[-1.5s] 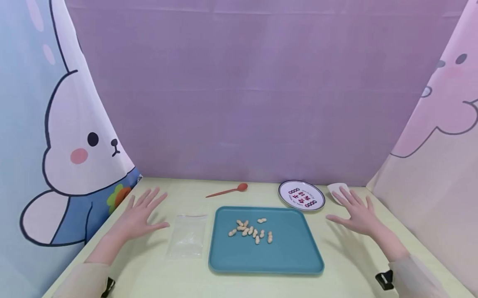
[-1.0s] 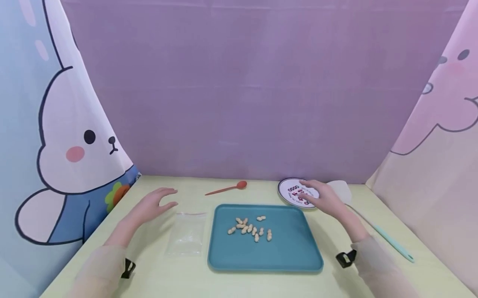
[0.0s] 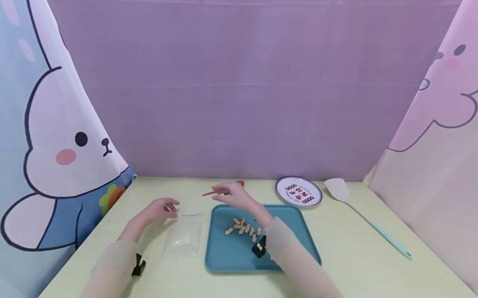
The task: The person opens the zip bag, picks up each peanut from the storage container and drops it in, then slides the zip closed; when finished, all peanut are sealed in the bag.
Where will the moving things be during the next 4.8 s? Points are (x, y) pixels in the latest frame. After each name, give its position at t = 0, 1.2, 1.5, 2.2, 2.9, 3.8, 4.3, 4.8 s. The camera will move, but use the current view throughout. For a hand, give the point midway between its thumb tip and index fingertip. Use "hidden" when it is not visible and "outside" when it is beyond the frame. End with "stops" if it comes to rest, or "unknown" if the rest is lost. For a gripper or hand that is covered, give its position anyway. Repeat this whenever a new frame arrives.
clear plastic zip bag: (184, 236) (186, 230) (189, 229) (187, 219) (196, 212) (199, 205) (199, 206) (199, 201)
left hand: (176, 211) (183, 205) (187, 202) (194, 202) (196, 203) (188, 207) (190, 206) (191, 199)
right hand: (211, 193) (195, 209) (197, 208) (198, 206) (199, 204) (209, 199) (208, 202) (207, 198)

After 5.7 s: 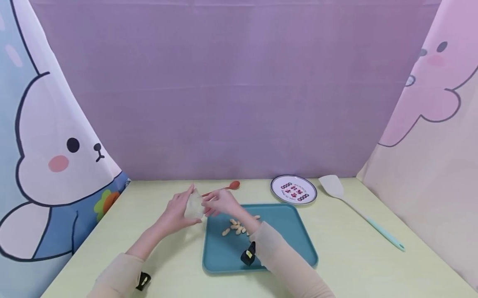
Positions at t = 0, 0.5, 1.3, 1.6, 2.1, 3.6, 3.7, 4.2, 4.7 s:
peanut in shell: hidden hidden hidden hidden (263, 234) (263, 235) (263, 235) (266, 228) (255, 213)
right hand: (200, 204) (201, 204) (201, 207) (205, 207) (236, 202) (264, 237) (265, 237) (268, 231) (257, 216)

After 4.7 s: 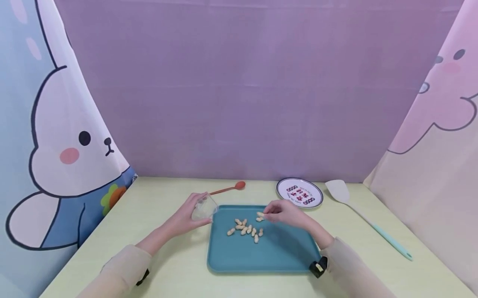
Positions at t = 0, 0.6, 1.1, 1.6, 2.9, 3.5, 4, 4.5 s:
peanut in shell: (261, 214) (237, 201) (214, 202) (210, 206) hidden hidden hidden hidden
right hand: (263, 217) (237, 203) (215, 203) (208, 206) (251, 216) (257, 230) (260, 237) (264, 237)

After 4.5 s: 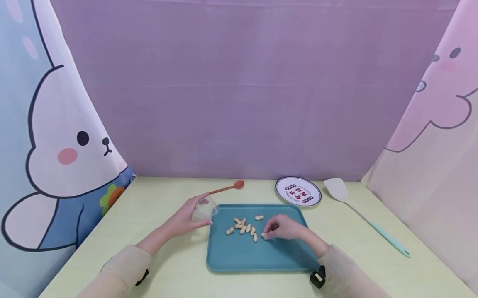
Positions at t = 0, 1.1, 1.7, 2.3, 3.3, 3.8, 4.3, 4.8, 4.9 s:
peanut in shell: (264, 234) (235, 206) (211, 207) hidden hidden hidden hidden hidden hidden
right hand: (263, 236) (233, 207) (209, 208) (211, 206) (250, 208) (260, 215) stops

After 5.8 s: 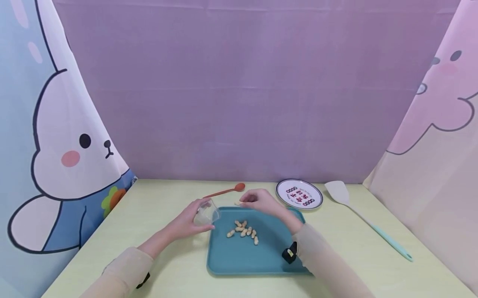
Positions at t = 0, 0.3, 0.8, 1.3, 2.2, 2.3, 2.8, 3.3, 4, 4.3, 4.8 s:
peanut in shell: (239, 204) (226, 203) (215, 210) hidden hidden hidden hidden hidden hidden hidden hidden
peanut in shell: (256, 241) (256, 241) (256, 241) (256, 241) (256, 241) (256, 241) (255, 241) (256, 241) (257, 239) (252, 227) (230, 210)
right hand: (238, 204) (226, 204) (215, 209) (217, 210) (246, 227) (248, 231) (255, 241) (255, 243) (256, 241) (252, 230) (229, 213)

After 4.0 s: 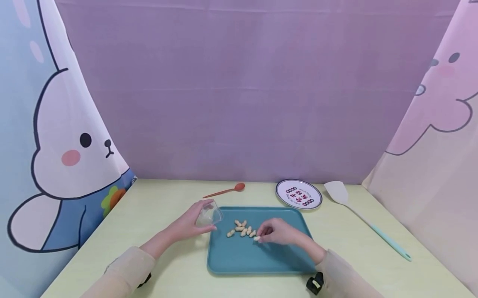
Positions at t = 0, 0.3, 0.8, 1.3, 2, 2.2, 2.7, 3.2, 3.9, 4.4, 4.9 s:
peanut in shell: (257, 238) (253, 226) (230, 210) (215, 210) hidden hidden hidden hidden hidden hidden hidden
peanut in shell: (252, 233) (252, 233) (252, 233) (252, 233) (252, 233) (252, 233) (252, 233) (252, 234) (253, 235) (258, 228) (244, 209)
right hand: (256, 240) (252, 229) (229, 212) (213, 210) (219, 210) (226, 211) (246, 224) (251, 233) (253, 237) (258, 231) (244, 213)

